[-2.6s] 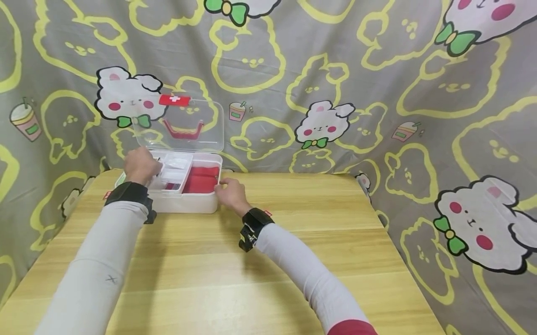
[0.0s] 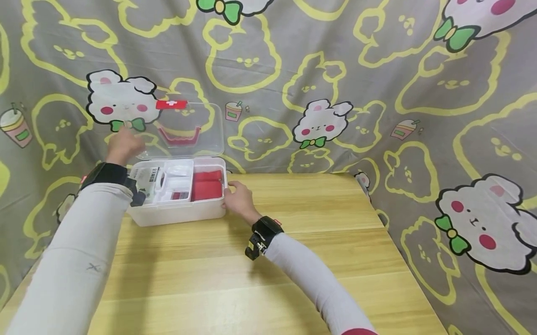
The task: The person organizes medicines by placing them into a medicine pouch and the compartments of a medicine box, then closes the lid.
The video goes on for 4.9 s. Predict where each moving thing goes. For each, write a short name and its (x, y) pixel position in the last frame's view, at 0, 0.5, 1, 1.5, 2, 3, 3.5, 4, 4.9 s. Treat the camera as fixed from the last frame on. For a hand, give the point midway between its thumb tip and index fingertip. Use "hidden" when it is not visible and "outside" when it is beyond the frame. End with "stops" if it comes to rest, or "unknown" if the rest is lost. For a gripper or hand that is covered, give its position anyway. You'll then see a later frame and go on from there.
white first-aid box with clear hinged lid: (178, 190) (186, 193) (212, 191) (236, 190) (241, 190) stops
left hand: (129, 136) (138, 143) (168, 141) (194, 143) (201, 142) (196, 148) (196, 157) (196, 169) (213, 182)
right hand: (226, 186) (236, 189) (260, 191) (283, 194) (287, 195) (266, 171) (260, 168) (259, 191) (259, 213)

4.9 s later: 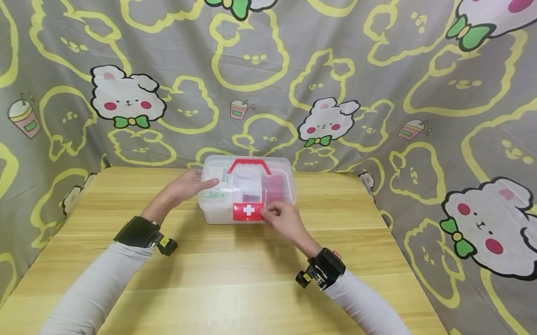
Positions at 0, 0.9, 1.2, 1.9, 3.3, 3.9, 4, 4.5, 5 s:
left hand: (217, 180) (217, 180) (217, 180) (215, 179) (236, 196) (239, 200) (239, 200) (240, 197) (242, 190)
right hand: (264, 212) (291, 184) (285, 182) (263, 199) (262, 200) (263, 200) (263, 200) (264, 196) (265, 190)

